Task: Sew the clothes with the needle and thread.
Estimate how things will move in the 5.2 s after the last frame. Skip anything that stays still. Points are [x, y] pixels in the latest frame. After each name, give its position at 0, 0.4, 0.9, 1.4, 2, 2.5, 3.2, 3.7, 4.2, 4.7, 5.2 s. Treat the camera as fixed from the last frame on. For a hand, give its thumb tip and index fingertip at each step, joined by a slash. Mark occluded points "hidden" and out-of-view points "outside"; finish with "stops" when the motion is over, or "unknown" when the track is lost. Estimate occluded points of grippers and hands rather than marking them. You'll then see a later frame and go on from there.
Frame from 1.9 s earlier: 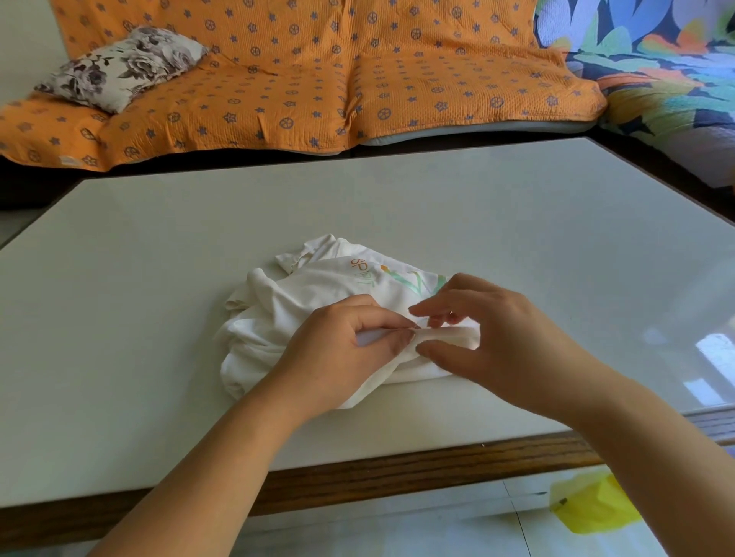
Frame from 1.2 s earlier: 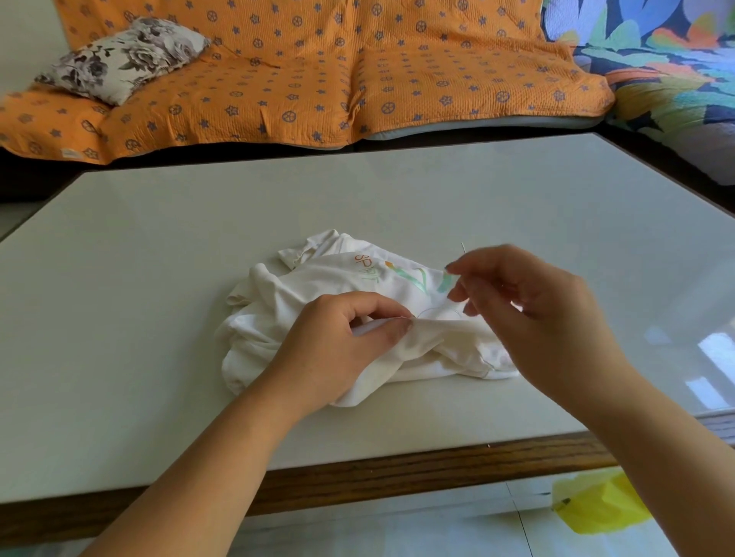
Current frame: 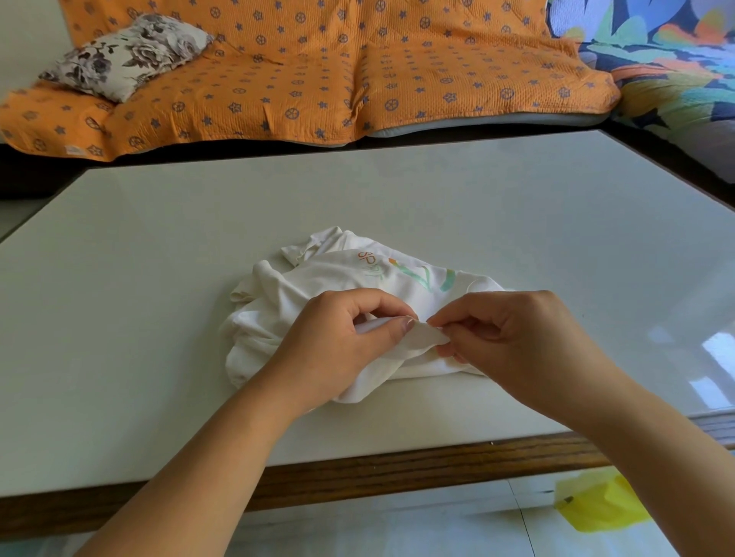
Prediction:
white printed T-shirt: [361, 312] [361, 314] [363, 314] [365, 314] [366, 314] [368, 314] [367, 313] [367, 313] [366, 316] [376, 320] [369, 323]
sewing needle with white thread: [424, 322] [421, 325] [416, 318] [419, 312] [498, 250] [575, 212] [446, 294] [465, 267] [499, 250] [548, 214] [724, 185]
left hand: [412, 319]/[419, 320] [414, 323]/[419, 318] [413, 322]/[411, 318] [421, 325]/[420, 320] [419, 314]/[423, 310] [410, 316]/[418, 311] [412, 318]/[423, 312] [420, 319]/[425, 317] [406, 313]/[411, 308] [416, 327]/[416, 325] [414, 351]/[414, 352]
right hand: [455, 329]/[425, 328] [447, 326]/[428, 331] [430, 326]/[417, 321] [426, 313]/[420, 313] [488, 255]/[486, 258] [566, 227]/[562, 221] [435, 313]/[425, 320] [462, 295]/[457, 302] [504, 264]/[472, 267] [549, 246]/[545, 218] [687, 209]/[677, 194]

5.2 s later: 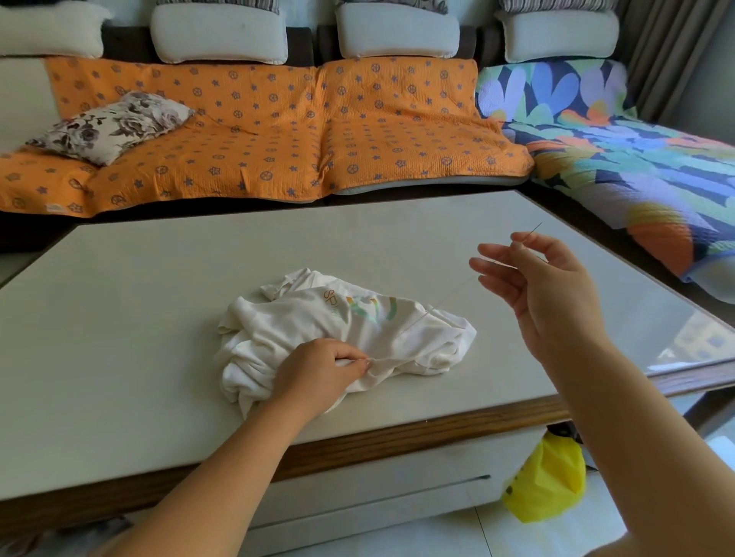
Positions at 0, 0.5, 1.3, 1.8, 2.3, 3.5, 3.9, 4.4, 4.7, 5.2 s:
sewing needle with white thread: [532, 232] [573, 230] [532, 228] [527, 267] [455, 272] [473, 263] [428, 283] [372, 351] [370, 363] [383, 332]
left hand: [368, 357]/[368, 359] [370, 358]/[369, 359] [415, 354]/[395, 303] [381, 302]/[396, 317] [378, 324]/[392, 337] [379, 342]/[392, 346] [379, 385]/[389, 326] [364, 384]/[362, 363] [350, 367]/[351, 367] [350, 345]/[353, 337]
right hand: [517, 246]/[511, 238] [565, 236]/[560, 231] [517, 246]/[510, 244] [522, 274]/[514, 264] [459, 281]/[450, 279] [476, 280]/[469, 284] [436, 292]/[426, 291] [376, 354]/[369, 355] [375, 377]/[373, 375] [382, 339]/[388, 338]

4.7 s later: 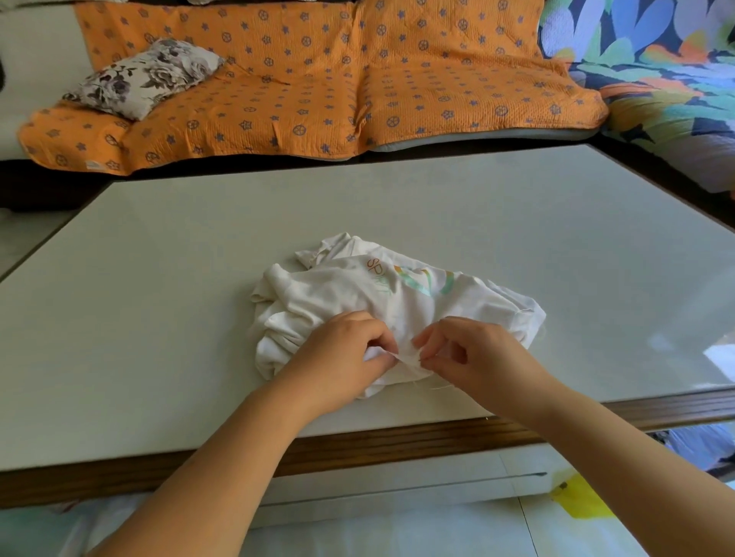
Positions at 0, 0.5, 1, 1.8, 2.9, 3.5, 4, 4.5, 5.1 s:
white printed T-shirt: [381, 314] [380, 310] [375, 304] stops
sewing needle with white thread: [420, 348] [438, 313] [463, 280] [469, 286] [458, 287] [457, 287] [457, 285] [456, 258] [430, 306]
left hand: [397, 350]/[397, 350] [398, 326]/[401, 317] [429, 327]/[427, 305] [417, 299]/[425, 311] [422, 303]/[427, 293] [419, 301]/[422, 302] [418, 295]/[417, 308] [416, 298]/[427, 293] [414, 296]/[426, 296]
right hand: [425, 363]/[424, 363] [437, 322]/[445, 321] [455, 294]/[465, 295] [470, 287]/[467, 271] [445, 298]/[444, 304] [445, 293]/[443, 305] [445, 293]/[442, 305] [463, 283]/[443, 278] [446, 313]/[431, 311]

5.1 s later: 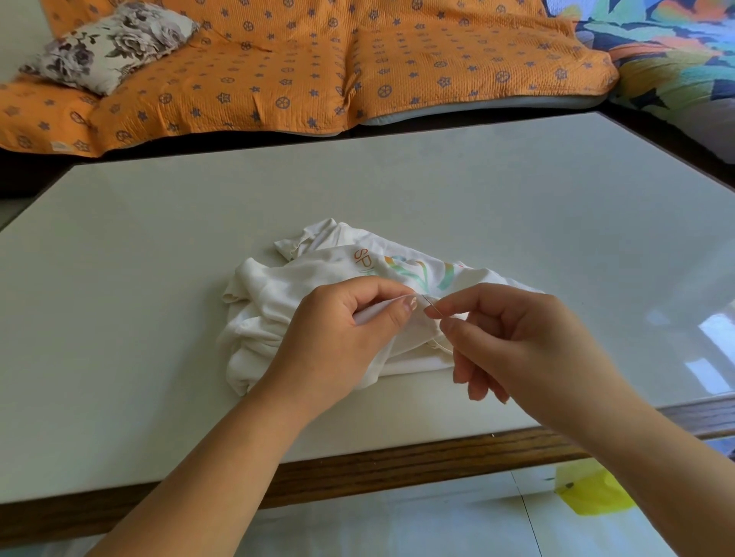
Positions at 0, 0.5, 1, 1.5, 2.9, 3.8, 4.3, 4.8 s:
sewing needle with white thread: [428, 314] [423, 310] [425, 307] [431, 305] [482, 240] [457, 289] [489, 255] [449, 300]
left hand: [409, 299]/[422, 299] [409, 301]/[420, 299] [416, 302]/[419, 304] [421, 307]/[421, 304] [413, 311]/[428, 306] [417, 320]/[433, 314] stops
right hand: [447, 321]/[429, 320] [446, 323]/[421, 316] [444, 320]/[423, 319] [440, 315]/[435, 325] [473, 240]/[469, 248] [462, 286]/[424, 298] [489, 253]/[472, 262] [438, 307]/[410, 308]

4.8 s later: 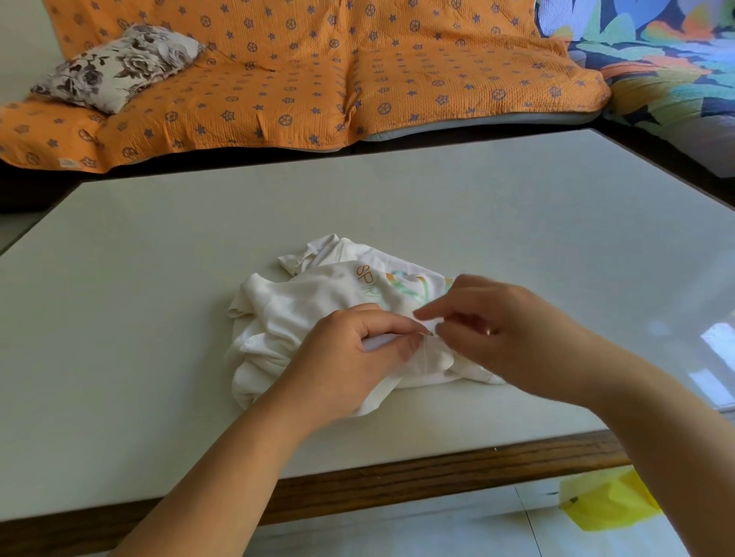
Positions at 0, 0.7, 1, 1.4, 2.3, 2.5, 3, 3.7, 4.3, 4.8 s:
sewing needle with white thread: [450, 316] [486, 259] [496, 268] [439, 310] [428, 336] [426, 337] [425, 341] [410, 337] [422, 315] [527, 231]
left hand: [420, 334]/[436, 328] [418, 336]/[434, 331] [417, 336]/[433, 331] [419, 336]/[434, 333] [413, 336]/[424, 333] [412, 334]/[422, 333] [410, 332]/[425, 333] [410, 334]/[411, 333] [415, 331]/[418, 329] [411, 345]/[417, 339]
right hand: [440, 322]/[412, 323] [484, 264]/[482, 276] [495, 269]/[502, 293] [455, 314]/[437, 300] [452, 343]/[436, 346] [451, 344]/[438, 346] [449, 347]/[434, 349] [426, 345]/[417, 345] [432, 310]/[427, 310] [518, 235]/[520, 231]

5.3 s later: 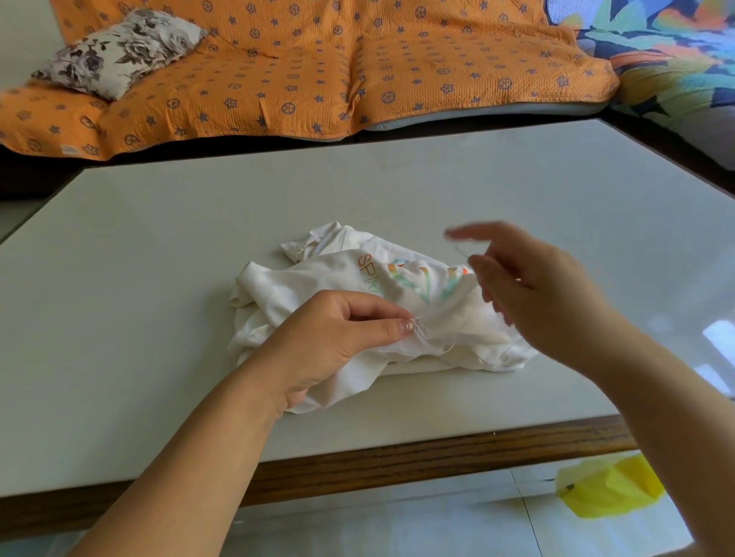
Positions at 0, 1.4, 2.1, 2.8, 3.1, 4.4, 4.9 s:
sewing needle with white thread: [465, 254] [460, 289] [460, 292] [459, 284] [414, 318] [423, 306] [426, 303]
left hand: [410, 329]/[421, 322] [413, 333]/[421, 326] [411, 324]/[420, 318] [399, 312]/[407, 312] [398, 312]/[407, 310] [417, 311]/[422, 302] [424, 312]/[432, 304]
right hand: [475, 261]/[444, 255] [457, 292]/[443, 301] [435, 302]/[437, 305] [464, 297]/[440, 285] [434, 334]/[418, 331] [430, 310]/[427, 318] [430, 299]/[428, 307]

